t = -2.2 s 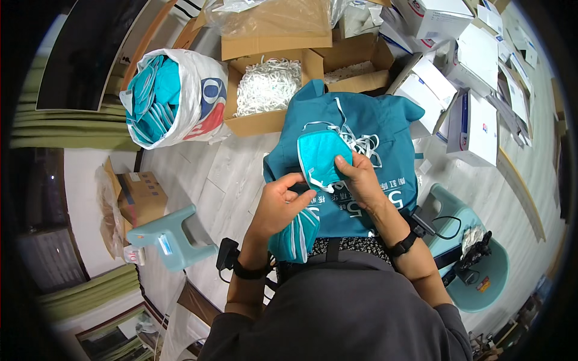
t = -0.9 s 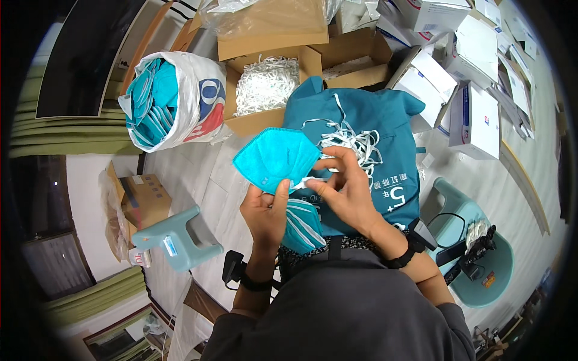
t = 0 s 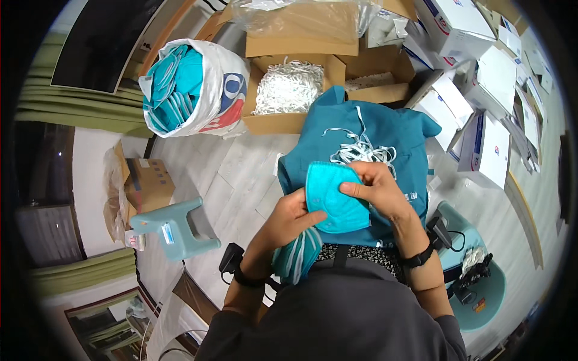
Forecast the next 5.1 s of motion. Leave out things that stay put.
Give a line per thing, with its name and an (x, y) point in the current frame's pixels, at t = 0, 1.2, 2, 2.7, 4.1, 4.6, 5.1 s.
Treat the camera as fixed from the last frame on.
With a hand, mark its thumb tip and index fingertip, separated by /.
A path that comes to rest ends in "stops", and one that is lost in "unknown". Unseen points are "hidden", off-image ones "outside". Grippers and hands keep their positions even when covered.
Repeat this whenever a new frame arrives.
teal folded face mask: (336, 197) (171, 146) (161, 115) (168, 127) hidden hidden hidden
stack of teal face masks: (298, 255) (166, 148) (158, 116) (162, 125) stops
bunch of white elastic straps: (363, 152) (363, 152) (363, 152) (363, 152) (358, 157) (354, 197) (271, 75)
left hand: (324, 209)/(329, 191) (170, 147)/(163, 146) (179, 120)/(172, 130) (175, 134)/(162, 139) (192, 134)/(197, 147) (297, 156)/(296, 168) (309, 164)/(311, 176)
right hand: (342, 191)/(334, 176) (390, 163)/(391, 153) (397, 183)/(400, 180) (392, 178)/(392, 174) (355, 139)/(367, 105) (365, 216)/(354, 190) (261, 90)/(263, 68)

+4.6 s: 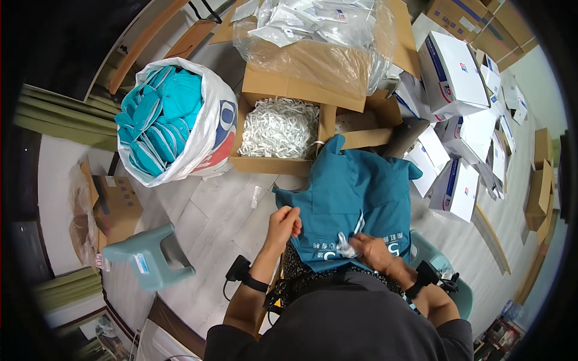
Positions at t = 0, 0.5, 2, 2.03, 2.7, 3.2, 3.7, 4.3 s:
bunch of white elastic straps: (348, 244) (300, 145) hidden hidden hidden hidden hidden hidden
stack of white mask packets: hidden hidden hidden hidden (431, 150) (382, 186) (348, 227) (352, 230)
left hand: (297, 208)/(297, 220) (310, 217)/(311, 227) (314, 197)/(311, 212) (315, 196)/(311, 212) (317, 195)/(314, 211) (389, 212)/(378, 192) (343, 235)/(350, 207) (354, 236)/(364, 215)
right hand: (355, 258)/(347, 238) (292, 164)/(296, 139) (424, 176)/(421, 177) (425, 176)/(422, 177) (445, 168)/(441, 169) (400, 217)/(391, 215) (385, 258)/(382, 249) (389, 215)/(389, 208)

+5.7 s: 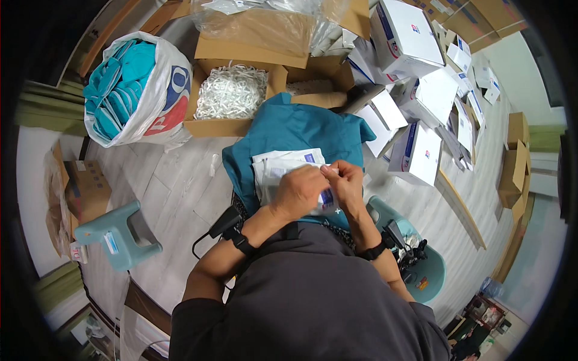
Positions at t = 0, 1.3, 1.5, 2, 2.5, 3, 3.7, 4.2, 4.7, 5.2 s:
stack of white mask packets: (291, 180) (292, 186) (291, 178) (294, 188) (296, 192) (292, 178) (295, 182) (294, 189) (289, 207) (341, 224)
teal face mask with white straps: hidden hidden hidden hidden hidden hidden (348, 184) (321, 222) (321, 222) (324, 200)
left hand: (327, 182)/(320, 183) (324, 172)/(317, 170) (341, 203)/(335, 201) (312, 152)/(302, 150) (315, 165)/(311, 161) (333, 203)/(332, 202) (319, 211)/(315, 214) (308, 160)/(303, 151) (318, 171)/(311, 165) (338, 210)/(331, 210)
right hand: (323, 167)/(325, 174) (326, 163)/(329, 170) (328, 154)/(333, 164) (324, 158)/(331, 167) (321, 160)/(324, 164) (326, 153)/(332, 160) (330, 156)/(336, 162) (322, 180)/(334, 179) (325, 164)/(326, 167) (345, 148)/(347, 158)

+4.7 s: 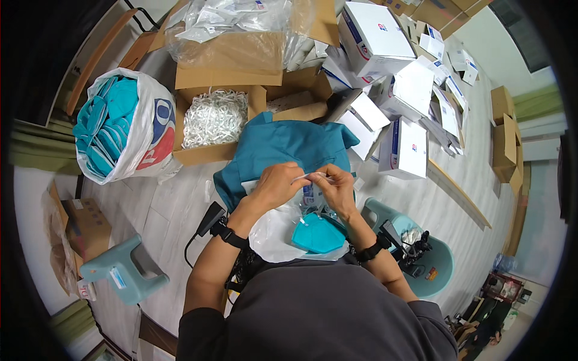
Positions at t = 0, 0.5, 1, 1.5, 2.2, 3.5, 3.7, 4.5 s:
stack of white mask packets: (284, 221) (338, 230) (313, 221) (303, 213) (302, 218) (345, 187) (344, 186) (301, 189)
teal face mask with white straps: (318, 234) (316, 211) (314, 187) (312, 162) (296, 149) (298, 165) stops
left hand: (307, 183)/(300, 178) (331, 217)/(323, 218) (336, 217)/(340, 194) (295, 171)/(294, 159) (298, 155)/(293, 142) (315, 214)/(313, 186) (301, 207)/(303, 179) (275, 190)/(270, 177)
right hand: (312, 175)/(314, 178) (330, 156)/(334, 165) (330, 151)/(336, 155) (333, 157)/(334, 160) (378, 184)/(366, 188) (392, 164)/(379, 155) (384, 160)/(367, 151) (348, 188)/(346, 173)

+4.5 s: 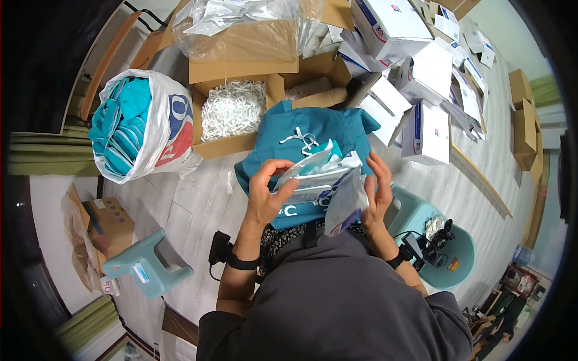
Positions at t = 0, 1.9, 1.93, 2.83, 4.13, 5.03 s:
stack of white mask packets: (323, 179) (326, 187) (331, 182) (385, 157) (388, 175) (388, 176)
teal face mask with white straps: hidden hidden hidden (305, 158) (285, 176) (294, 174)
left hand: (297, 181)/(292, 168) (306, 177)/(309, 162) (299, 171)/(303, 158) (306, 163)/(309, 162) (309, 176)/(311, 170) (324, 199)/(315, 197)
right hand: (371, 176)/(369, 161) (353, 176)/(351, 172) (360, 175)/(357, 170) (420, 165)/(418, 158) (430, 174)/(425, 166) (431, 171)/(423, 164)

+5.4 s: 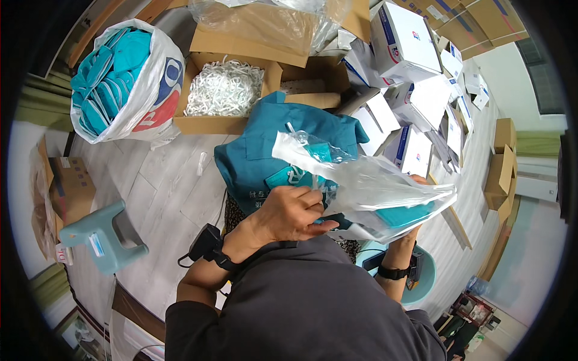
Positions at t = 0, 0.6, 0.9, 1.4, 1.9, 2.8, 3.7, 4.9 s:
stack of white mask packets: (379, 191) (387, 177) (362, 180) (353, 194) (343, 193) (374, 87) hidden hidden
teal face mask with white straps: (403, 214) (396, 187) (385, 183) (369, 205) (354, 212) (295, 168) (293, 158) (343, 150)
left hand: (331, 223)/(315, 215) (342, 196)/(346, 177) (331, 189)/(319, 167) (326, 196)/(305, 179) (323, 221)/(329, 190) (278, 161)/(275, 163) (276, 152)/(278, 156) (323, 186)/(319, 191)
right hand: (419, 193)/(410, 180) (400, 190)/(392, 179) (391, 188)/(390, 174) (387, 190)/(382, 179) (387, 190)/(379, 181) (398, 112)/(395, 112) (330, 125)/(316, 128) (355, 141)/(351, 143)

